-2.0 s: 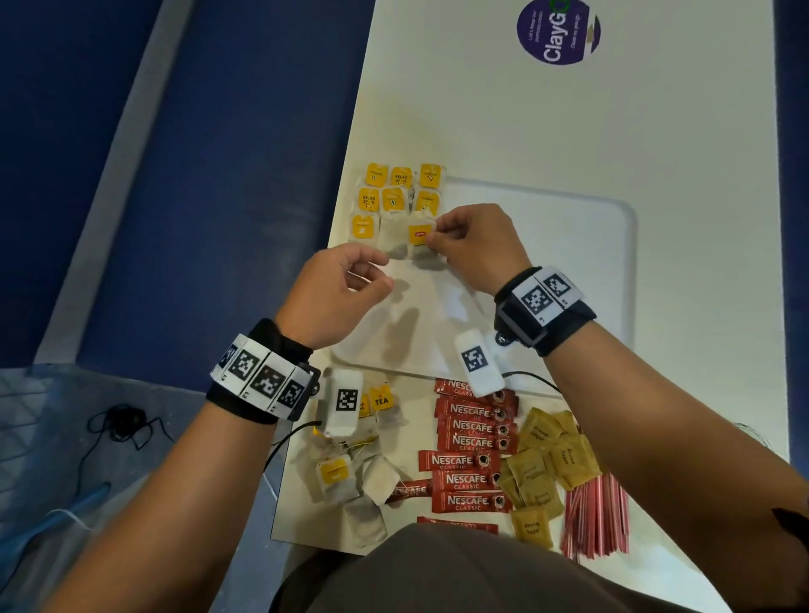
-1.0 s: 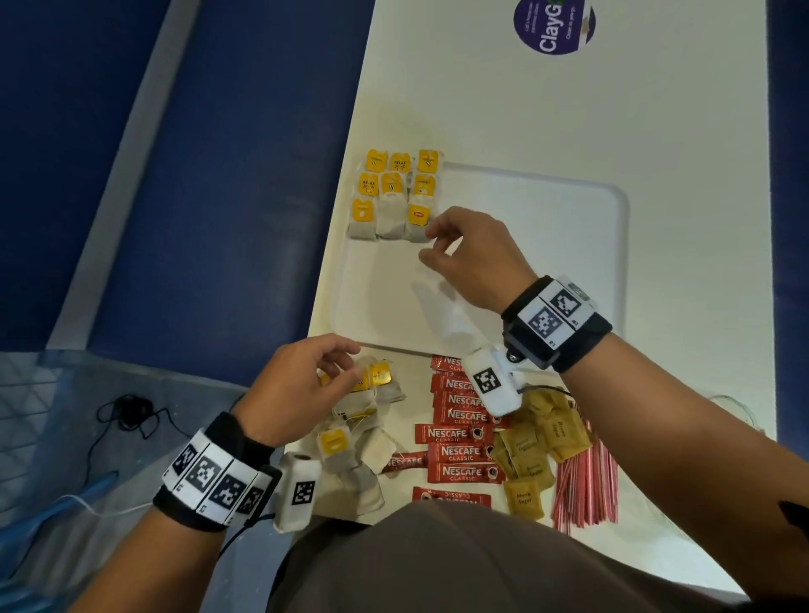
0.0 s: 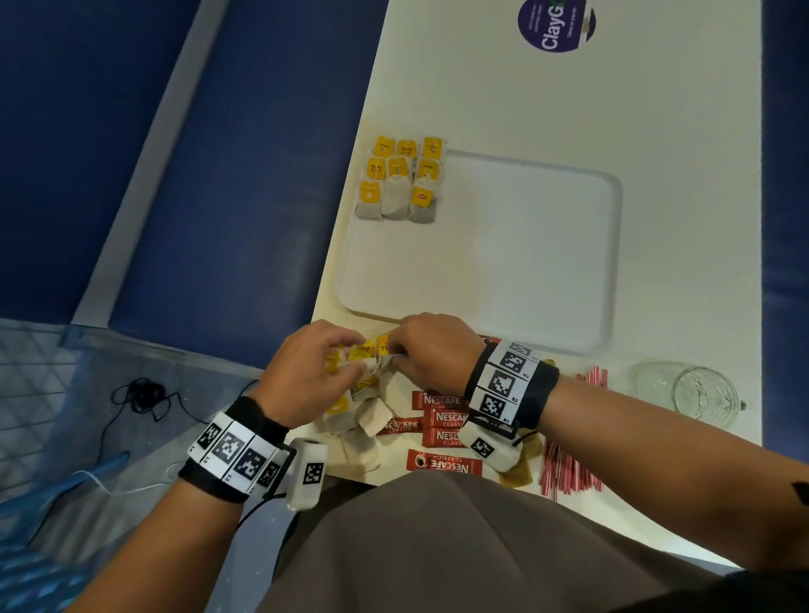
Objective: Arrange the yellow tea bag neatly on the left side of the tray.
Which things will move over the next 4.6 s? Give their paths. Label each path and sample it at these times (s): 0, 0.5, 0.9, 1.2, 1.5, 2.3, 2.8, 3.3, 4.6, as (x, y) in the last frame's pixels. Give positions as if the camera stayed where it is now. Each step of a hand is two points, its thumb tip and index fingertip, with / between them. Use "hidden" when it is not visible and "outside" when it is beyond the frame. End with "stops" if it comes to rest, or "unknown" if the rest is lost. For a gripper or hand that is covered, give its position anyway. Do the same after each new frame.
yellow-tagged tea bag: (383, 348) (400, 318) (400, 309) (399, 305) (393, 296) (366, 225) stops
yellow-tagged tea bag: hidden hidden hidden hidden hidden (330, 352) (327, 356) (341, 343) (392, 223)
left hand: (363, 362)/(366, 340) (384, 314)/(388, 312) (387, 303)/(391, 309) (387, 298)/(393, 301) (375, 300)/(377, 300) (339, 360)/(339, 342) (339, 354)/(334, 351) (347, 334)/(343, 339) (346, 341)/(333, 333)
right hand: (389, 355)/(395, 358) (403, 332)/(405, 330) (400, 326)/(410, 321) (402, 299)/(406, 307) (397, 288)/(399, 301) (374, 221)/(381, 235) (366, 216)/(382, 220) (352, 312)/(352, 313) (396, 218)/(402, 224)

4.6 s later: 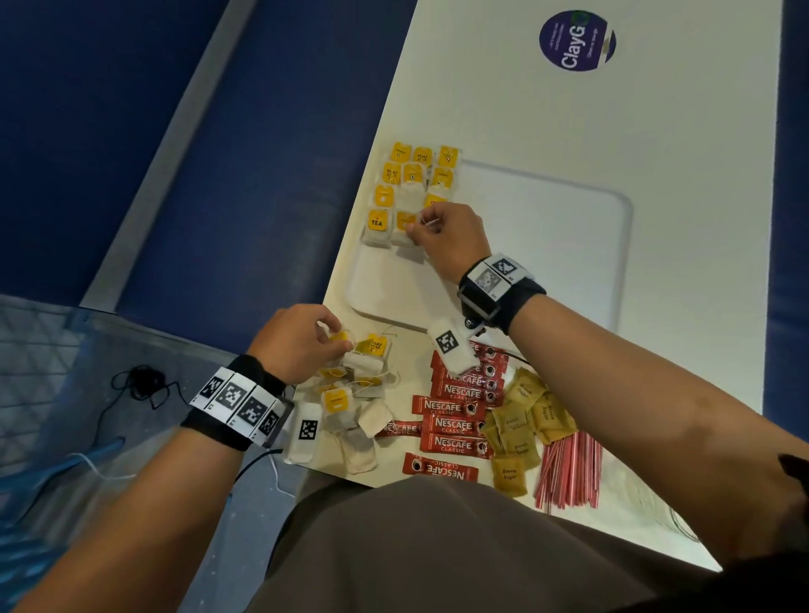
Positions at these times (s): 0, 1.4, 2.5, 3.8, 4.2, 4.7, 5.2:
yellow-tagged tea bag: (341, 340) (372, 346) (398, 316) (393, 316) (396, 320) (388, 312) (402, 295)
left hand: (351, 341)/(339, 332) (367, 336)/(367, 342) (389, 314)/(393, 304) (381, 311)/(388, 311) (419, 334)/(413, 310) (419, 329)/(409, 306) (396, 286)/(412, 286)
right hand: (409, 223)/(414, 229) (379, 338)/(375, 332) (409, 316)/(406, 325) (411, 305)/(397, 304) (407, 301)/(430, 305) (413, 295)/(408, 295) (422, 294)/(405, 296)

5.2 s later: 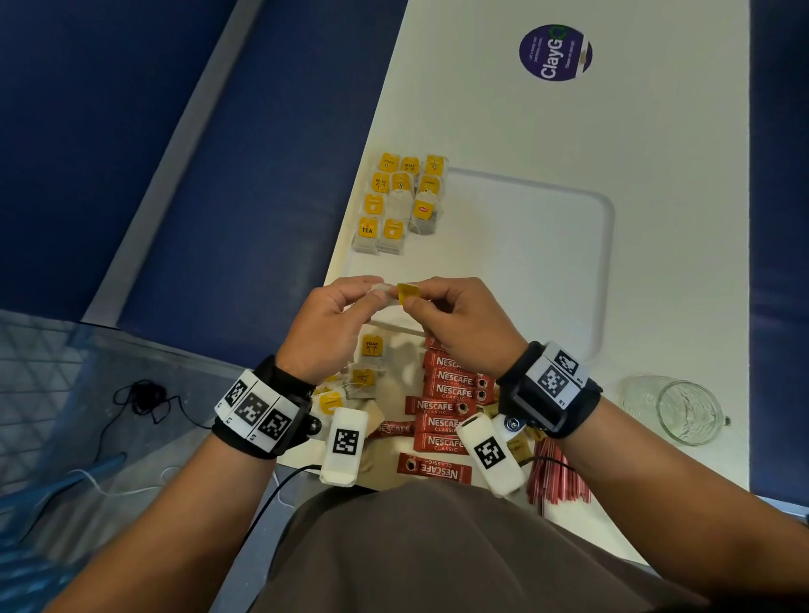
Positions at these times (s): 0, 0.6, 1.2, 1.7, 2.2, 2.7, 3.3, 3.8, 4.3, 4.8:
yellow-tagged tea bag: (389, 296) (398, 300) (391, 288) (413, 240) (413, 236) (408, 235) (406, 222) stops
yellow-tagged tea bag: (372, 349) (372, 349) (372, 349) (371, 349) (370, 351) (374, 340) (383, 306) (407, 262) (413, 248) (414, 240)
left hand: (384, 289)/(399, 288) (391, 294)/(406, 296) (379, 310)/(381, 302) (379, 350)/(374, 328) (376, 348)/(372, 342) (378, 333)/(376, 332) (383, 292)/(382, 289) (379, 263)/(373, 256) (390, 243)/(387, 241) (393, 231)/(392, 232)
right hand: (409, 295)/(393, 297) (401, 299)/(409, 286) (406, 282)/(406, 285) (426, 230)/(427, 237) (430, 223)/(431, 232) (420, 230)/(429, 230) (394, 302)/(390, 305) (417, 256)/(419, 263) (423, 240)/(423, 244) (424, 233)/(427, 236)

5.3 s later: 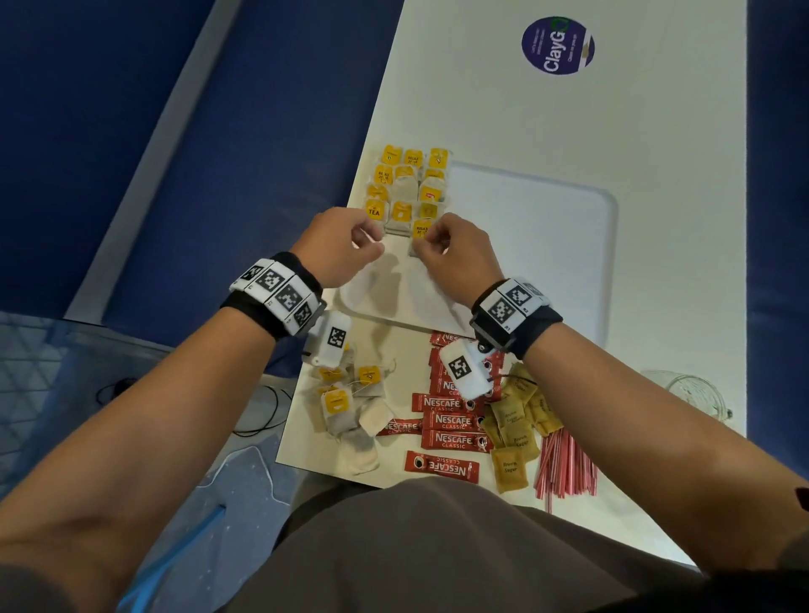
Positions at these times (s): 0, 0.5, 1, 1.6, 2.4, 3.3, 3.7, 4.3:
yellow-tagged tea bag: (369, 379) (369, 379) (370, 378) (403, 345) (392, 264) (367, 241) (367, 238) (366, 233)
yellow-tagged tea bag: (341, 350) (343, 351) (344, 344) (359, 324) (343, 291) (336, 288) stops
left hand: (381, 244)/(378, 242) (349, 332)/(333, 327) (351, 351)/(337, 328) (359, 319)/(361, 323) (344, 287)/(349, 286) (334, 286)/(341, 284) stops
right hand: (418, 238)/(427, 242) (371, 356)/(368, 344) (370, 369)/(374, 367) (401, 340)/(407, 338) (394, 260)/(394, 258) (368, 229)/(376, 228) (370, 222)/(380, 215) (378, 241)/(378, 255)

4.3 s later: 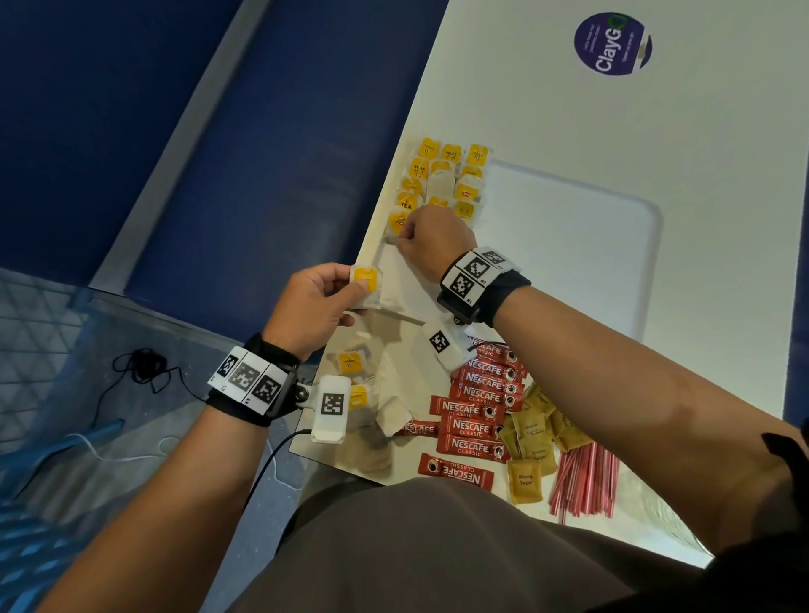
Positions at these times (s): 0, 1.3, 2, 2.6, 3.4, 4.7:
yellow-tagged tea bag: (365, 283) (404, 253) (426, 234) stops
yellow-tagged tea bag: (351, 363) (351, 363) (353, 361) (356, 362) (382, 364) (409, 291)
yellow-tagged tea bag: (393, 415) (393, 415) (393, 415) (393, 415) (397, 419) (458, 267)
left hand: (365, 281)/(368, 278) (364, 306)/(356, 303) (354, 363)/(353, 352) (357, 368)/(350, 360) (380, 361)/(374, 358) (407, 290)/(401, 282)
right hand: (408, 237)/(408, 252) (416, 252)/(419, 255) (440, 230)/(439, 231) (405, 317)/(400, 312) (396, 421)/(391, 411) (462, 265)/(460, 266)

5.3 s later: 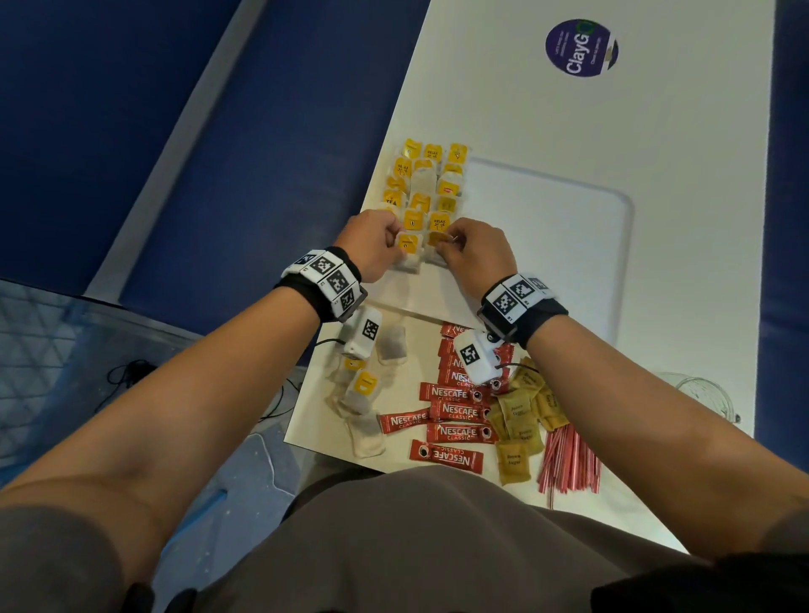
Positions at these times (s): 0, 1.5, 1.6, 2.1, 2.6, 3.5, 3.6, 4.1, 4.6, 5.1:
yellow-tagged tea bag: (349, 367) (357, 361) (355, 360) (351, 355) (347, 358) (351, 355) (355, 355) (354, 342) (369, 293) (383, 245)
yellow-tagged tea bag: (392, 341) (389, 343) (389, 343) (393, 349) (405, 344) (407, 344) (408, 342) (408, 350) (409, 350) (414, 299)
left hand: (404, 252)/(401, 244) (361, 359)/(360, 342) (360, 362)/(360, 348) (348, 344)/(357, 334) (353, 356)/(347, 340) (362, 362)/(336, 349) (362, 362)/(337, 342) (360, 345)/(352, 349) (372, 291)/(366, 299) (387, 245)/(376, 246)
right hand: (441, 241)/(444, 242) (392, 334)/(386, 316) (389, 336)/(385, 317) (390, 343)/(395, 340) (405, 340)/(399, 330) (405, 350)/(408, 339) (404, 349)/(408, 331) (403, 361)/(405, 335) (398, 366)/(406, 348) (411, 299)/(416, 303)

